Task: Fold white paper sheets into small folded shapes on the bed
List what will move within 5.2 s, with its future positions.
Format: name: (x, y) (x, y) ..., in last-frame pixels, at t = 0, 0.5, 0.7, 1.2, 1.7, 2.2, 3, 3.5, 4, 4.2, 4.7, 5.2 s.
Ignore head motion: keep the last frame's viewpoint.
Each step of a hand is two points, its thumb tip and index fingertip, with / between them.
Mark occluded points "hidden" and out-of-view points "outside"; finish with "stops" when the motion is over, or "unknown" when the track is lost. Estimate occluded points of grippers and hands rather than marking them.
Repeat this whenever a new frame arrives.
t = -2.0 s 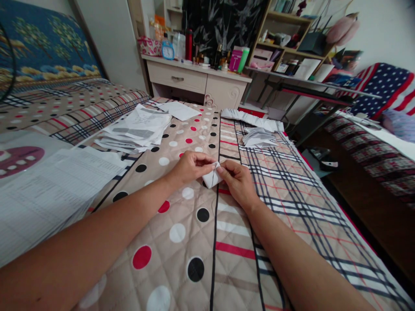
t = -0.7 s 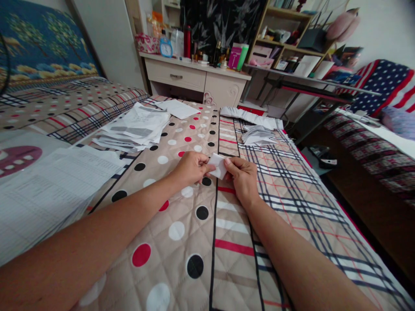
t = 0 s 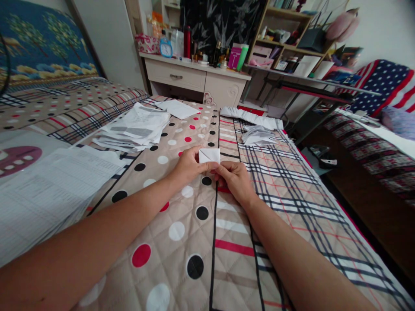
small folded white paper: (209, 157) (208, 160) (208, 161) (217, 155) (217, 161) (217, 162) (217, 168) stops
left hand: (220, 162)/(211, 158) (205, 143)/(203, 160) (207, 144)/(201, 160) (211, 158)/(206, 169) (212, 156)/(218, 155) (215, 159)/(219, 160) (203, 154)/(207, 154) (204, 163)/(209, 164) (213, 174)/(212, 169) (212, 170)/(212, 170) (211, 172)/(211, 168) (214, 172)/(212, 174)
right hand: (213, 164)/(215, 178) (208, 168)/(209, 181) (206, 170)/(208, 182) (218, 158)/(217, 169) (219, 160)/(219, 158) (219, 162)/(215, 160) (230, 157)/(221, 159) (234, 158)/(226, 156) (228, 173)/(219, 164) (227, 175)/(218, 166) (223, 171)/(220, 164) (222, 171)/(221, 166)

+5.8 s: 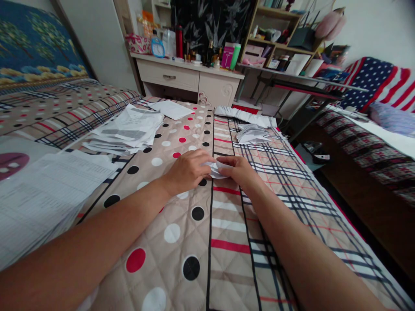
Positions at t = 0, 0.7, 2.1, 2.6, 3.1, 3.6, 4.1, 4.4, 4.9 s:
small folded white paper: (216, 169) (216, 169) (210, 166) (211, 168) (209, 167) (209, 161) (208, 162) (210, 154) (212, 156)
left hand: (209, 172)/(210, 175) (208, 170)/(209, 169) (206, 169)/(206, 168) (210, 168)/(209, 171) (208, 163)/(205, 162) (213, 165)/(210, 155) (214, 163)/(211, 163) (212, 155)/(207, 154) (214, 157)/(209, 156)
right hand: (218, 170)/(214, 162) (218, 169)/(213, 169) (212, 170)/(214, 170) (212, 166)/(218, 172) (214, 164)/(224, 169) (217, 161)/(229, 166) (214, 160)/(225, 161) (211, 162)/(216, 155) (216, 157)/(215, 163)

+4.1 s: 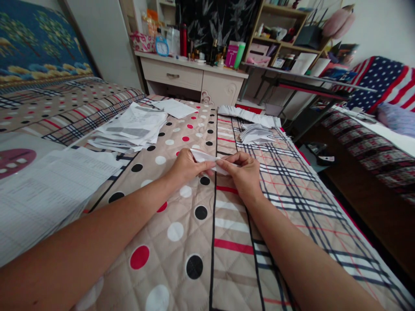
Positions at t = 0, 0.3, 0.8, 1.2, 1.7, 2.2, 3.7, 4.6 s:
small folded white paper: (211, 162) (214, 153) (215, 155) (217, 156) (217, 155) (217, 158) (213, 165) (212, 162)
left hand: (217, 163)/(214, 162) (216, 154)/(211, 154) (218, 157)/(212, 155) (217, 155)/(214, 155) (203, 144)/(209, 152) (200, 147)/(207, 161) (217, 162)/(213, 163) (204, 148)/(198, 154)
right hand: (218, 160)/(228, 161) (215, 161)/(220, 155) (220, 157)/(219, 163) (223, 157)/(219, 163) (227, 155)/(223, 162) (236, 157)/(229, 167) (214, 165)/(215, 168) (221, 161)/(221, 168)

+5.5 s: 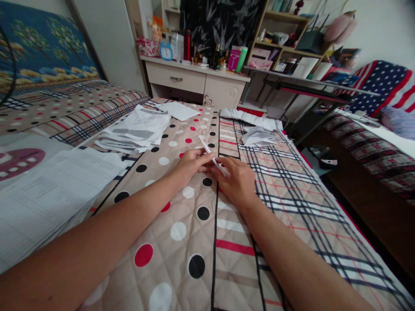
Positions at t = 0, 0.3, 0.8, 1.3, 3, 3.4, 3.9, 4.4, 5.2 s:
small folded white paper: (214, 159) (211, 154) (211, 153) (213, 156) (219, 164) (235, 156) (257, 148) (257, 139) hidden
left hand: (217, 154)/(216, 155) (217, 154)/(216, 155) (217, 155)/(217, 157) (218, 158)/(218, 161) (215, 164)/(221, 158) (216, 163)/(218, 156) (213, 165)/(219, 161) (213, 165)/(220, 163) (210, 161)/(218, 157)

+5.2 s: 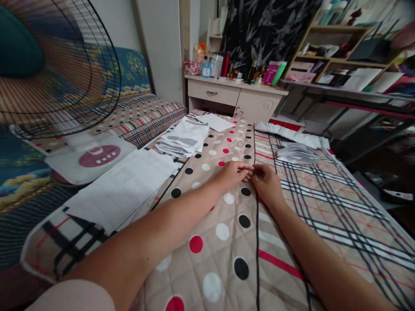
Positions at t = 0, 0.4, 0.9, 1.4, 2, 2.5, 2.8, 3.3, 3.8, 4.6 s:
white printed paper sheet: (122, 187) (122, 187) (122, 187) (133, 184) (130, 185) (133, 186) (133, 183) (213, 180) (234, 180) (234, 179)
left hand: (248, 172)/(257, 170) (213, 180)/(207, 177) (143, 204)/(139, 179) (146, 190)/(141, 188) (139, 179)/(133, 164) (135, 175)/(133, 165) (136, 166)/(133, 158) (231, 165)/(232, 171) (248, 178)/(257, 174) (249, 187)/(258, 180)
right hand: (254, 174)/(254, 167) (254, 175)/(249, 173) (254, 175)/(249, 173) (254, 175)/(249, 173) (254, 175)/(249, 173) (254, 175)/(249, 173) (254, 175)/(249, 173) (261, 168)/(247, 171) (262, 177)/(258, 171) (259, 186)/(252, 177)

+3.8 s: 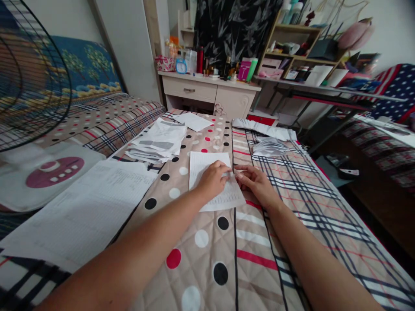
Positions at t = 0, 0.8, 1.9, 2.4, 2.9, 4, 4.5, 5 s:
white printed paper sheet: (213, 181) (217, 185) (214, 188) (223, 190) (217, 180) (241, 178) (229, 158) (230, 158)
left hand: (227, 176)/(234, 171) (228, 185)/(236, 177) (225, 185)/(232, 178) (223, 175)/(227, 174) (213, 160)/(216, 157) (226, 193)/(223, 189) (212, 165)/(210, 168) (213, 170)/(212, 168)
right hand: (237, 174)/(234, 169) (236, 183)/(230, 175) (231, 184)/(226, 172) (233, 192)/(228, 180) (241, 199)/(229, 191) (256, 199)/(257, 201) (241, 168)/(246, 178) (247, 166)/(250, 179)

